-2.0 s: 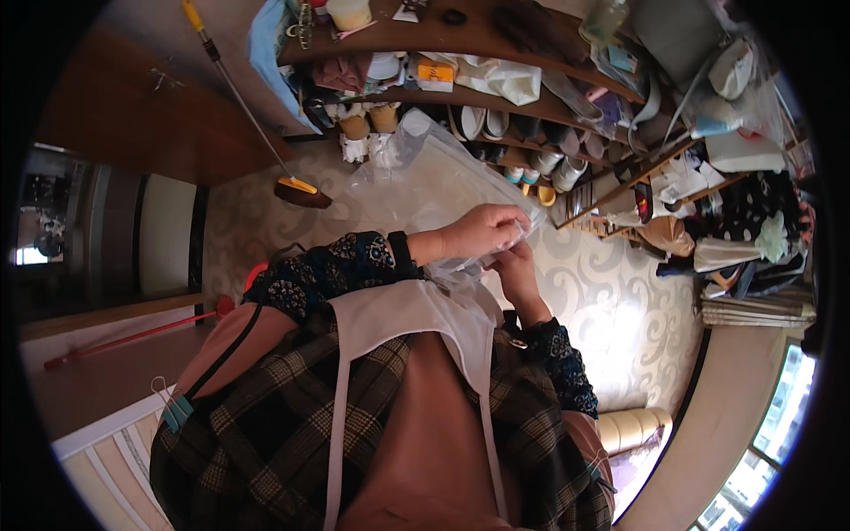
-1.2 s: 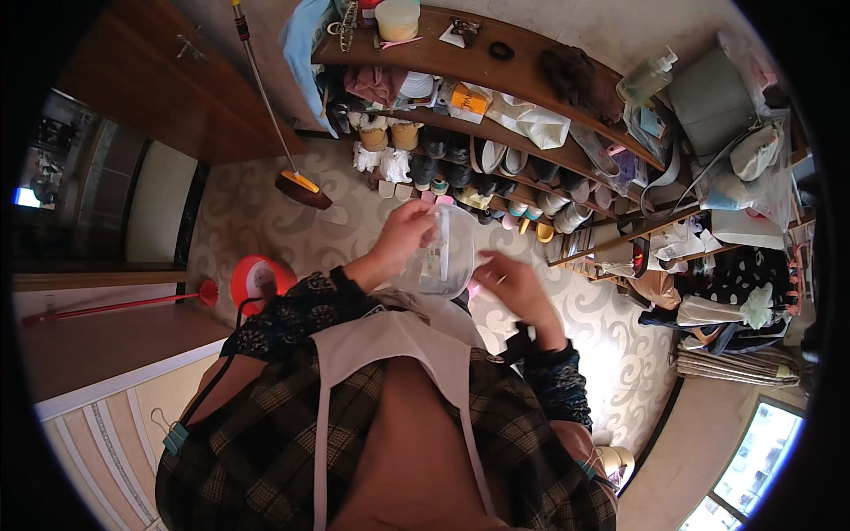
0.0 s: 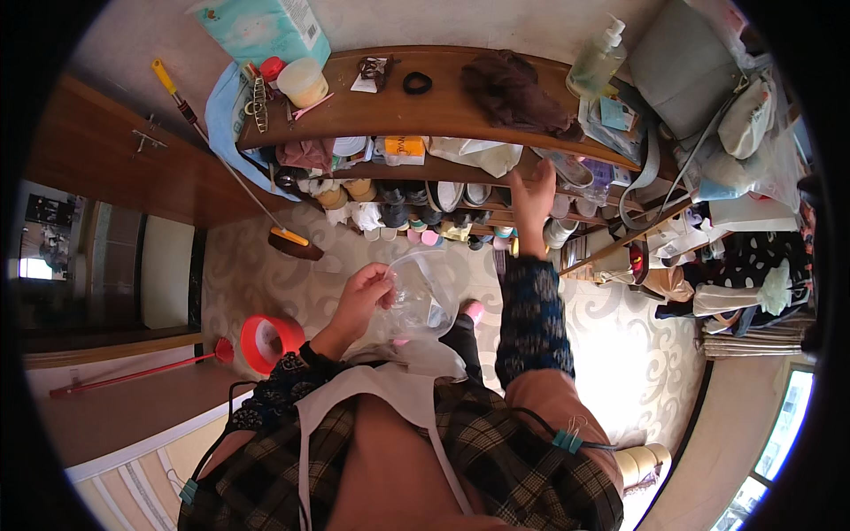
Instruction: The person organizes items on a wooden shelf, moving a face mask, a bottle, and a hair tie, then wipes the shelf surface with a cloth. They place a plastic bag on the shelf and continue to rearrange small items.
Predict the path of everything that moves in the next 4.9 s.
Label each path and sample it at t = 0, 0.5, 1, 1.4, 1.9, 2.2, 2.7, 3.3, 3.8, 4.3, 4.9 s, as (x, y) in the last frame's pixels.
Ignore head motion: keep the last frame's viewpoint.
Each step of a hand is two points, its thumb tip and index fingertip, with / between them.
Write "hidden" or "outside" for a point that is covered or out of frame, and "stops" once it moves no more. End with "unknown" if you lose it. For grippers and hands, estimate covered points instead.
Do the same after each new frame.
clear plastic bag: (420, 299) (407, 313) (399, 333) (404, 353) (424, 348) (428, 355) (425, 348) (496, 282) (565, 191) hidden hidden
left hand: (391, 278)/(395, 279) (413, 300)/(422, 298) (341, 350)/(361, 286) (357, 335)/(364, 312) (385, 339)/(400, 317) (391, 327)/(393, 337) (397, 311)/(401, 301) (447, 273)/(458, 263) (519, 195)/(505, 174) (560, 181)/(558, 156) (544, 149)/(536, 130)
right hand: (511, 174)/(545, 159) (427, 310)/(446, 250) (421, 354)/(427, 353) (444, 385)/(443, 376) (468, 342)/(456, 323) (497, 338)/(523, 315) (441, 362)/(443, 338) (529, 311)/(522, 296) (580, 200)/(583, 197) (517, 157)/(520, 153) (565, 167)/(573, 174)

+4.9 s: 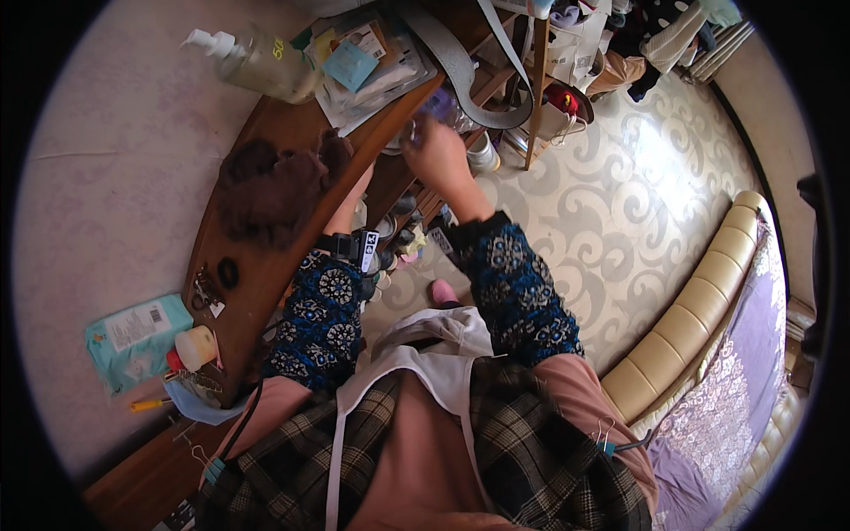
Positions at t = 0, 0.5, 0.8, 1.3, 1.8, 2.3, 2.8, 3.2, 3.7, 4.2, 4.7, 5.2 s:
patterned grey insole: hidden hidden (419, 166) (473, 227) (390, 170) (391, 159) (407, 161) (398, 151) (396, 151) hidden hidden hidden
brown claw hair clip: (205, 288) (205, 288) (205, 288) (205, 288) (205, 288) (205, 288) (205, 288) (205, 288) (205, 288) (205, 288) (208, 288) (210, 266)
gold claw hair clip: (203, 382) (203, 382) (203, 382) (203, 382) (203, 382) (203, 382) (203, 382) (203, 382) (203, 382) (203, 382) (203, 382) (194, 352)
left hand: (372, 139)/(348, 133) (363, 137)/(330, 134) (386, 146)/(356, 120) (413, 154)/(363, 119) (397, 164)/(377, 137) (396, 166)/(382, 143) (391, 157)/(389, 155) (350, 150)/(339, 151) (381, 140)/(362, 133) (280, 347)/(277, 347) (263, 404)/(257, 402) (223, 350)/(199, 348)
right hand: (401, 138)/(416, 129) (380, 126)/(390, 122) (455, 191)/(447, 183) (498, 241)/(489, 203) (431, 191)/(424, 170) (414, 163)/(413, 141) (416, 160)/(414, 139) (388, 146)/(395, 119) (418, 162)/(413, 128) (337, 259)/(312, 251) (215, 281)/(197, 272) (216, 270)/(207, 252)

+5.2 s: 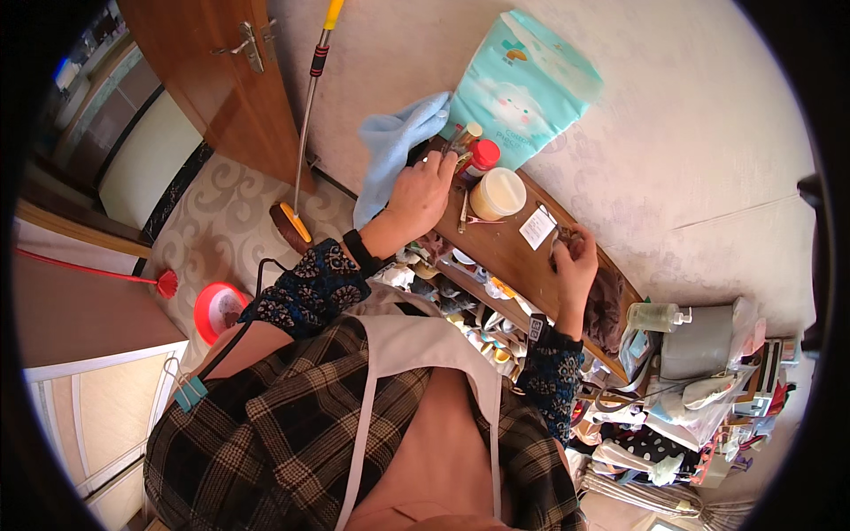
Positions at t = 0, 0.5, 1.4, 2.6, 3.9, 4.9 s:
brown claw hair clip: (568, 244) (530, 276) (384, 252) (402, 254) (406, 247) (396, 242)
gold claw hair clip: (452, 154) (448, 202) (419, 244) (430, 237) (430, 233) (423, 225)
slim pink hair clip: (485, 220) (485, 220) (485, 220) (485, 220) (485, 220) (506, 222)
slim gold hair clip: (464, 212) (464, 212) (464, 212) (464, 212) (464, 212) (503, 224)
left hand: (439, 192)/(449, 157) (438, 219)/(444, 191) (394, 212)/(428, 233) (412, 221)/(431, 222) (422, 213)/(437, 203) (409, 207)/(431, 211)
right hand: (559, 244)/(568, 229) (555, 281)/(538, 248) (559, 260)/(572, 249) (558, 223)/(581, 208) (506, 235)/(509, 234) (505, 221)/(501, 216)

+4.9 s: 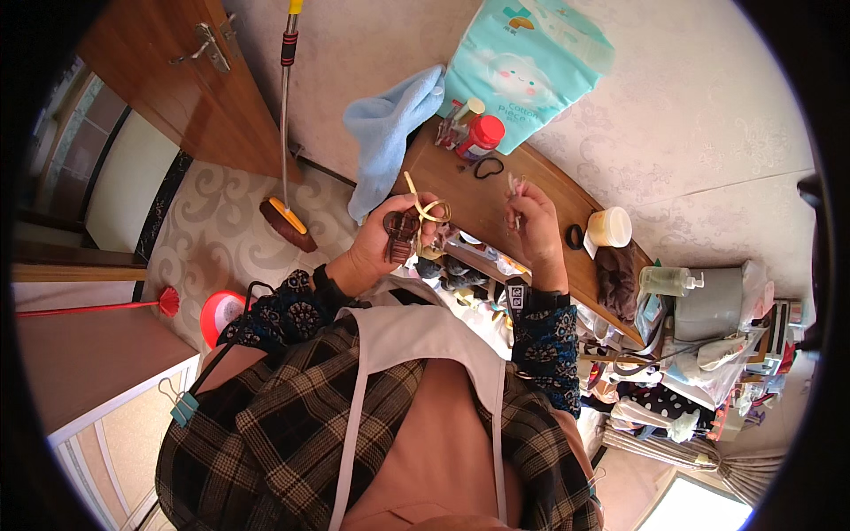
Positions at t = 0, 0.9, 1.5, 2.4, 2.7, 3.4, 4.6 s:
brown claw hair clip: (400, 234) (401, 241) (419, 211) (411, 219) (415, 219) (418, 228) (418, 236)
gold claw hair clip: (426, 212) (431, 215) (432, 179) (438, 191) (440, 190) (439, 195) (442, 208)
slim pink hair clip: (514, 199) (500, 173) (471, 166) hidden hidden hidden hidden
slim gold hair clip: (511, 202) (497, 176) (461, 203) (445, 220) (447, 222) (456, 211) (449, 236)
thin black hair tie: (489, 167) (489, 167) (489, 167) (489, 167) (489, 167) (487, 218) (470, 212)
left hand: (409, 195)/(433, 196) (408, 189)/(437, 196) (421, 167)/(456, 164) (420, 167)/(438, 178) (425, 168)/(442, 179) (436, 181)/(452, 187) (435, 194)/(453, 194)
right hand: (512, 197)/(507, 192) (497, 173)/(493, 168) (475, 171)/(463, 160) (529, 178)/(531, 178) (525, 177)/(528, 176) (493, 200)/(489, 197) (504, 204)/(503, 195)

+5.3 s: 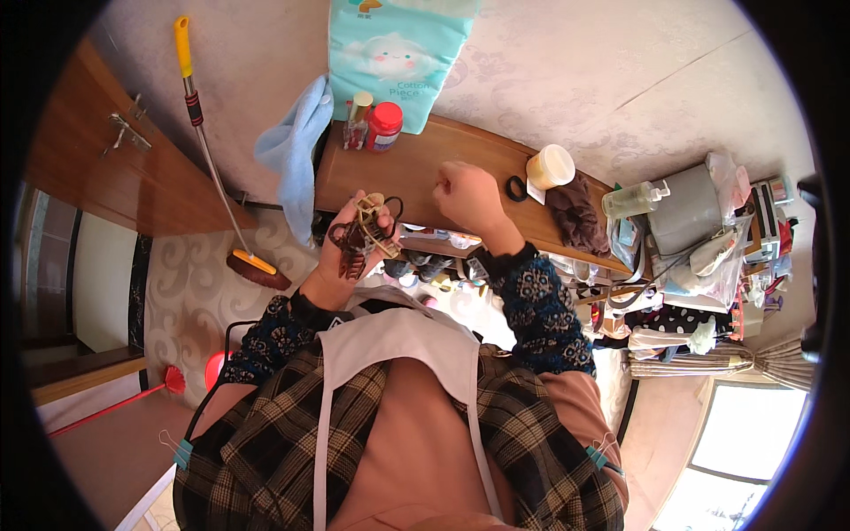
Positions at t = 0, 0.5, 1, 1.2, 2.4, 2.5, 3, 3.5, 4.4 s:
brown claw hair clip: (348, 248) (352, 246) (331, 253) (333, 254) (350, 278) (350, 277) (358, 272) stops
gold claw hair clip: (372, 216) (378, 212) (352, 217) (354, 221) (369, 247) (369, 246) (370, 247) (371, 243) (367, 235)
thin black hair tie: (390, 210) (392, 208) (366, 214) (370, 217) hidden hidden hidden hidden hidden
dark brown cloth: (578, 216) (578, 216) (581, 215) (593, 220) (401, 190) (384, 185) (413, 190) (514, 209) hidden
turquoise tissue pack: (396, 56) (396, 56) (396, 56) (396, 56) (396, 56) (396, 56) (396, 56) (396, 56) (405, 39)
left hand: (354, 202)/(380, 201) (347, 223)/(388, 201) (326, 232)/(360, 198) (331, 225)/(363, 205) (361, 223)/(370, 227) (362, 224)/(369, 227) (359, 224)/(367, 229) (362, 221)/(372, 227) (360, 218)/(369, 219)
right hand: (442, 187)/(444, 186) (513, 192)/(519, 181) (589, 223)/(604, 220) (597, 224)/(609, 218) (414, 204)/(398, 165) (395, 201)/(379, 161) (440, 212)/(422, 181) (524, 211)/(528, 163) (432, 83)/(454, 69)

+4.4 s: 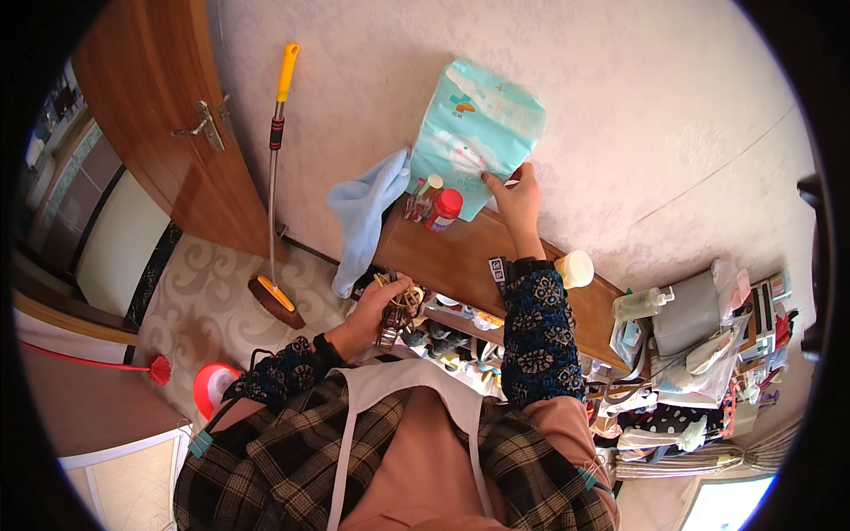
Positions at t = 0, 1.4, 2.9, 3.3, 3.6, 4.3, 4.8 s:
dark brown cloth: hidden (516, 299) (516, 299) (516, 299) (516, 299) (516, 299) (537, 305)
turquoise tissue pack: (475, 135) (569, 198) stops
red-lidded jar: (444, 210) (447, 211) (493, 239) (512, 246) (525, 251) stops
glass bottle with gold cap: (422, 199) (422, 199) (422, 199) (422, 199) (422, 199) (520, 273) (527, 275)
right hand: (487, 178)/(508, 169) (448, 213)/(461, 185) (503, 235)/(511, 221) (504, 234)/(520, 208) (437, 196)/(459, 170) (530, 273)/(538, 247) (535, 311)/(555, 284)

